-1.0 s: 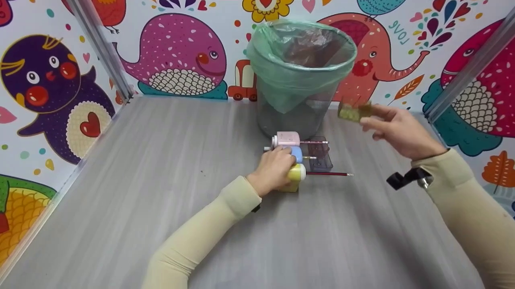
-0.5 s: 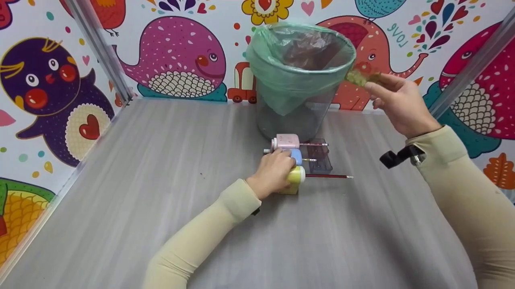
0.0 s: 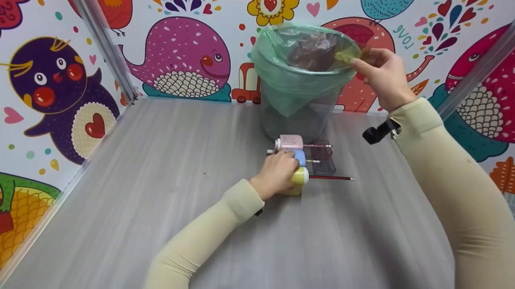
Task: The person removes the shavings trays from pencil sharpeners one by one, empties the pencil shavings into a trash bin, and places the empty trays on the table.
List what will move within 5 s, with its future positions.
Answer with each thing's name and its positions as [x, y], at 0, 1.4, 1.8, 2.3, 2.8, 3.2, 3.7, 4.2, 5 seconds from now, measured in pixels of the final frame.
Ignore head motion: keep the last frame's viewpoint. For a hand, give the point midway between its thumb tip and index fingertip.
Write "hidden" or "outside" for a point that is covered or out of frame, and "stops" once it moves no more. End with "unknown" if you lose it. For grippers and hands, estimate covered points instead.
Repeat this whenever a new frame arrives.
translucent yellow shavings tray: [352, 56] [337, 51] [336, 50] [335, 49] [335, 50] stops
right hand: [355, 60] [337, 51] [337, 51] [337, 46] [336, 47] [333, 50] [334, 55] [337, 54] [337, 52]

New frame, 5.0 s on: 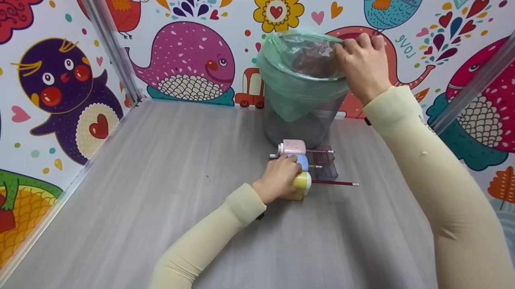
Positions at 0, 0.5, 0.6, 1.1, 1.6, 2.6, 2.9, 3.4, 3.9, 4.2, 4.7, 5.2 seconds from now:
translucent yellow shavings tray: [337, 60] [337, 60] [337, 59] [346, 57] [377, 76] [343, 191] [338, 203] [328, 195] stops
right hand: [341, 59] [341, 60] [342, 59] [349, 58] [370, 77] [348, 201] [341, 212] [328, 209] [325, 207] [326, 206] [326, 207] [325, 185]

